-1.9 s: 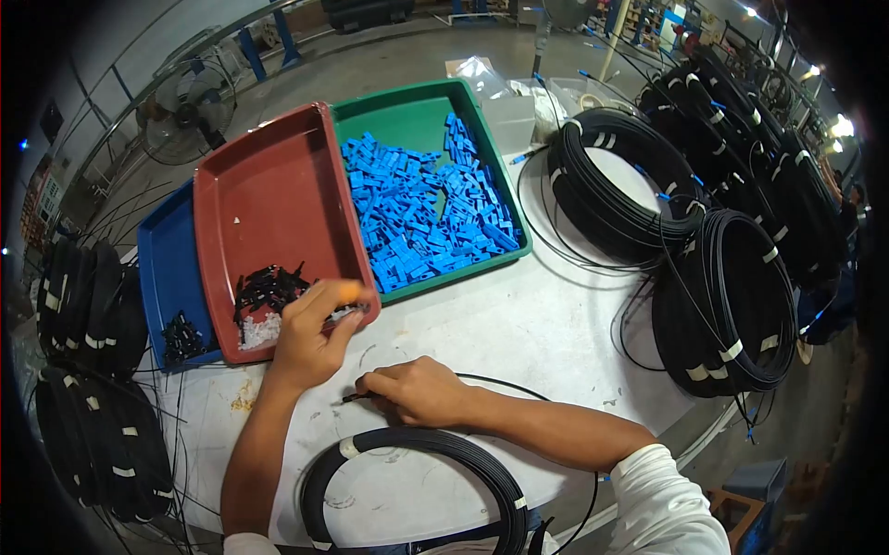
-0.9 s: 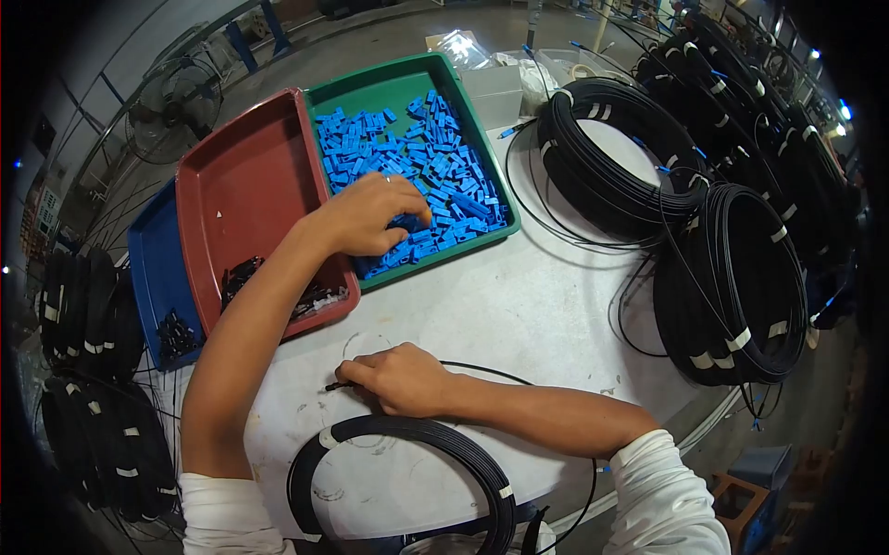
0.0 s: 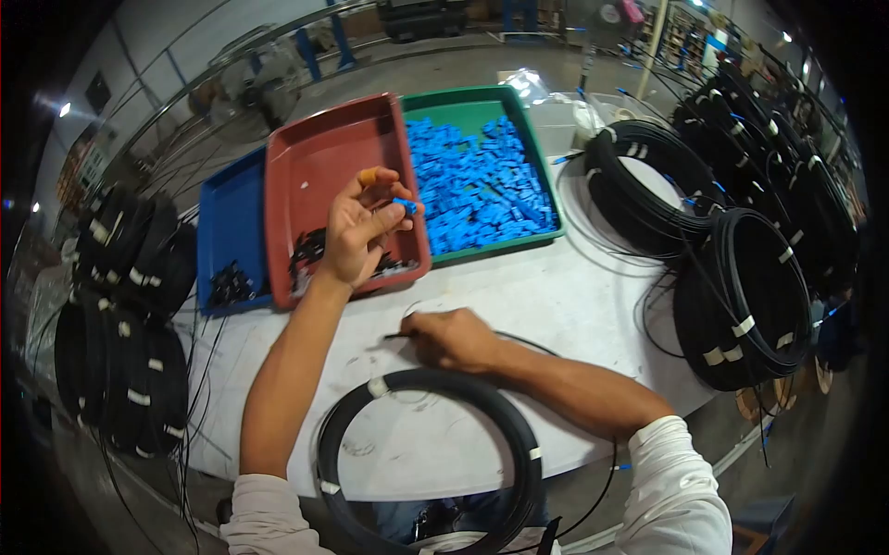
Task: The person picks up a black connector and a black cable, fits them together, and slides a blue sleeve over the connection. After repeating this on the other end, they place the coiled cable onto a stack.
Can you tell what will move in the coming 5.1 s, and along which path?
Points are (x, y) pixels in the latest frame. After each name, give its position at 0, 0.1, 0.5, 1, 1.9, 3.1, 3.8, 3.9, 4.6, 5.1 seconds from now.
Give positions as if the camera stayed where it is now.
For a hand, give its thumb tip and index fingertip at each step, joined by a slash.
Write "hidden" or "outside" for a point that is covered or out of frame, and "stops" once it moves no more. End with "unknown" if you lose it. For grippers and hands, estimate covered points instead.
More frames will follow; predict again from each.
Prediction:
black cable coil with white tape: (429, 465) (429, 468) (426, 469) (423, 468) (419, 468) (418, 468) (414, 468) (413, 467) (408, 468) (401, 467)
blue connector sleeve: (406, 207) (368, 255) (346, 322) (363, 315) (364, 325) (375, 326) (379, 328) (378, 330) (375, 352) (384, 373)
left hand: (400, 208)/(396, 174) (359, 257)/(354, 223) (339, 321)/(329, 292) (359, 317)/(354, 292) (357, 327)/(345, 277) (369, 327)/(372, 319) (370, 327)/(376, 322) (372, 329)/(377, 323) (383, 358)/(357, 316) (395, 377)/(364, 342)
right hand: (421, 347)/(409, 330) (421, 342)/(409, 323) (422, 326)/(415, 315) (432, 328)/(409, 318) (434, 345)/(395, 331) (437, 326)/(418, 320) (424, 330)/(418, 326) (429, 329)/(416, 323) (422, 341)/(416, 327) (425, 351)/(427, 337)

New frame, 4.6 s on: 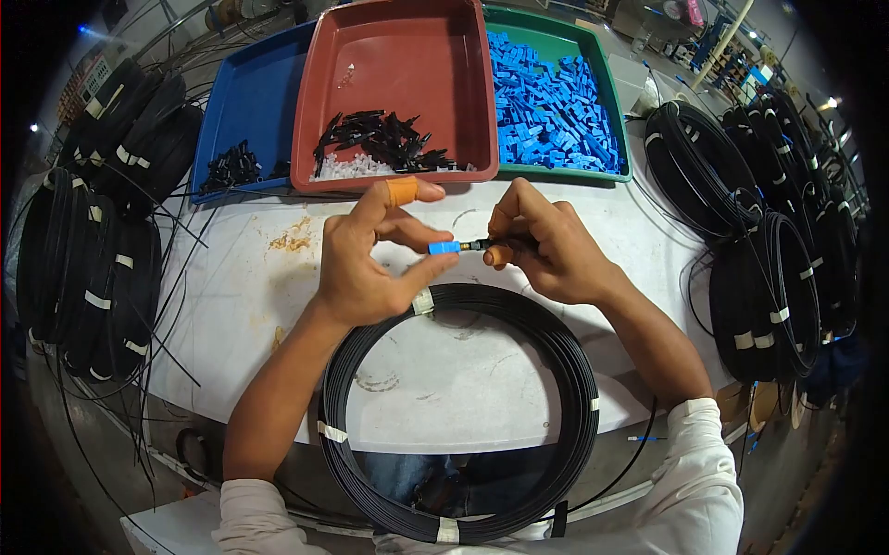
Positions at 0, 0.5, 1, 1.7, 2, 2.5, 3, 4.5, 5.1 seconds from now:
black cable coil with white tape: (457, 413) (449, 412) (454, 413) (467, 413) (466, 414) (462, 413) (460, 416) (443, 476) outside
blue connector sleeve: (443, 248) (449, 273) (441, 270) (461, 239) (454, 246) (459, 232) (459, 278) (649, 424) (709, 430)
left hand: (448, 260)/(432, 193) (467, 285)/(449, 225) (464, 275)/(444, 222) (448, 257)/(406, 202) (449, 255)/(405, 202) (453, 264)/(416, 204) (460, 290)/(436, 217) outside unknown
right hand: (498, 247)/(503, 225) (501, 260)/(517, 239) (504, 257)/(505, 236) (520, 249)/(515, 225) (507, 249)/(510, 229) (500, 238)/(506, 210) (519, 269)/(507, 250) outside/(381, 522) outside

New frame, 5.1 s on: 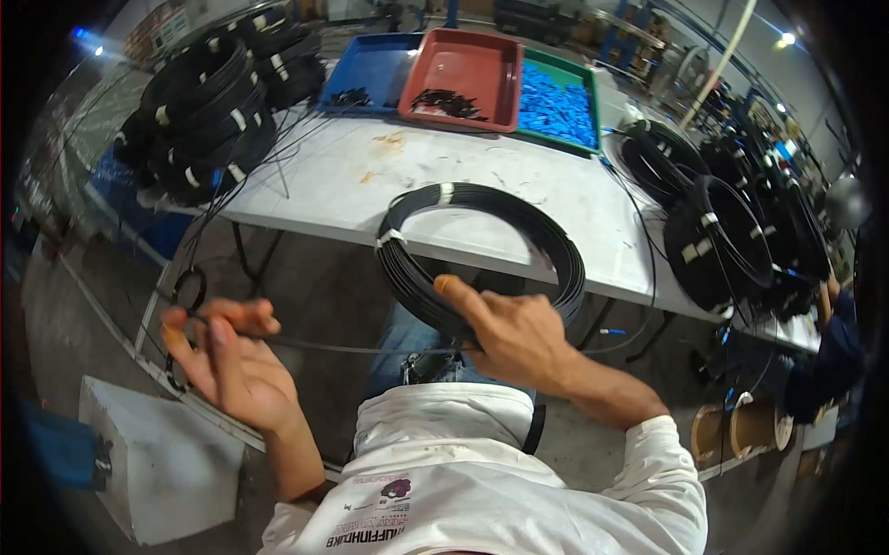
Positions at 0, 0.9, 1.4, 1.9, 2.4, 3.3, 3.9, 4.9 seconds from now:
black cable coil with white tape: (479, 264) (702, 129) (591, 188) (551, 212) (525, 231) (532, 239) (533, 241) (542, 219)
blue connector sleeve: (606, 162) hidden hidden hidden (477, 109) (419, 188) (390, 244) hidden
left hand: (206, 331)/(180, 295) (473, 175)/(490, 191) (491, 175)/(427, 130) (474, 205)/(464, 145) (458, 218)/(459, 167) (464, 210)/(470, 160) (465, 200)/(482, 158) (468, 198)/(470, 154)

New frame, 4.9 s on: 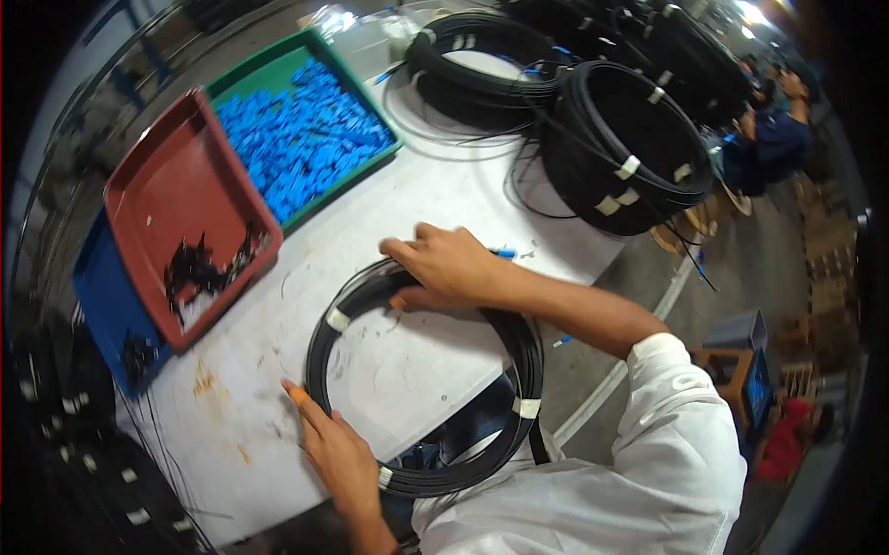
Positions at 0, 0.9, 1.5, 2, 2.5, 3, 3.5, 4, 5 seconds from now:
black cable coil with white tape: (425, 375) (653, 118) (653, 123) (657, 115) (655, 101) (660, 41) (670, 51) (698, 51) (652, 111)
left hand: (335, 417)/(283, 380) (597, 48)/(603, 19) (605, 64)/(604, 31) (629, 67)/(609, 26) (588, 35)/(569, 6) (532, 89)/(482, 64) (519, 52)/(474, 38) (495, 32)/(456, 15) (569, 58)/(559, 38)
right hand: (405, 304)/(395, 251) (699, 140)/(711, 141) (702, 147)/(712, 151) (703, 130)/(727, 128) (714, 132)/(725, 130) (656, 98)/(665, 84) (664, 63)/(666, 57) outside (689, 93)/(677, 79)

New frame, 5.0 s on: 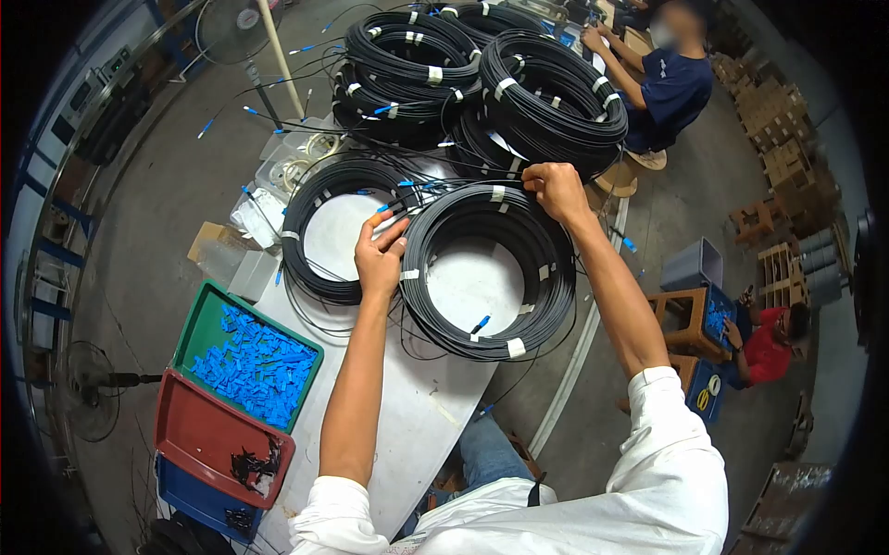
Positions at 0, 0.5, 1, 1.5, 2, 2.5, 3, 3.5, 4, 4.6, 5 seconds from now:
black cable coil with white tape: (488, 272) (484, 271) (490, 272) (491, 271) (489, 271) (488, 272) (489, 273) (475, 281) (438, 312) (438, 312) hidden
left hand: (404, 240)/(389, 214) (400, 231)/(394, 212) (428, 239)/(416, 215) (431, 234)/(420, 211) (409, 236)/(404, 212) (393, 235)/(397, 213) (407, 226)/(410, 209) (396, 242)/(385, 209) (325, 286)/(309, 274) outside outside
right hand: (538, 188)/(523, 176) (529, 187)/(522, 177) (554, 201)/(548, 191) (538, 231)/(559, 191) (577, 217)/(591, 207) (580, 194)/(592, 181) (593, 205)/(599, 186) (552, 244)/(553, 238) (488, 324)/(490, 315) outside outside

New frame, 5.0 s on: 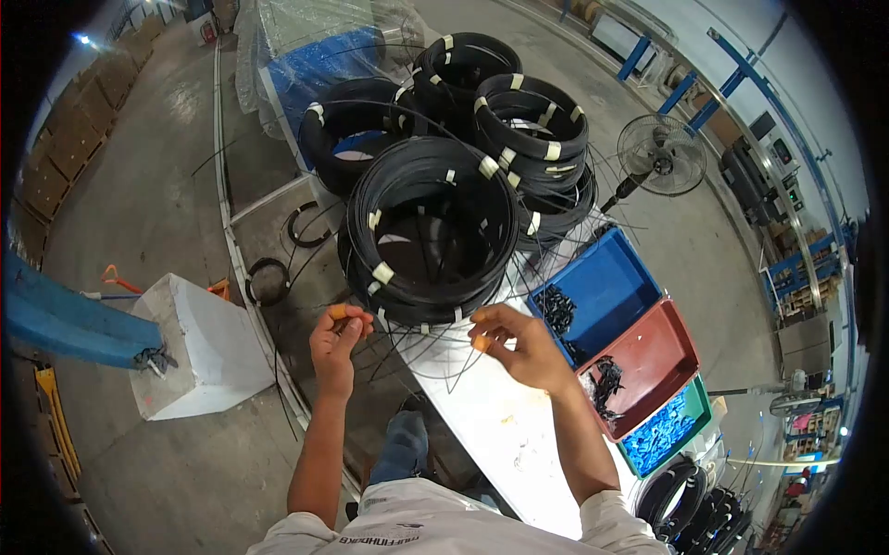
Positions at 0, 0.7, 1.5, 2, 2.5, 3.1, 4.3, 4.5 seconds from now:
bundle of black cable coils: (361, 133) (361, 133) (361, 131) (358, 124) (376, 95) (379, 84) (329, 71) (288, 49)
left hand: (355, 318)/(358, 312) (316, 148)/(295, 155) (323, 146)/(290, 133) (320, 139)/(285, 120) (341, 107)/(307, 75) (333, 95)/(306, 56) (264, 89)/(236, 55) (222, 82)/(178, 67)
right hand: (478, 342)/(477, 321) (463, 130)/(459, 120) (403, 143)/(423, 143) (412, 137)/(429, 135) (432, 124)/(443, 125) (429, 130)/(446, 131) (398, 99)/(406, 98) (388, 34)/(404, 32)

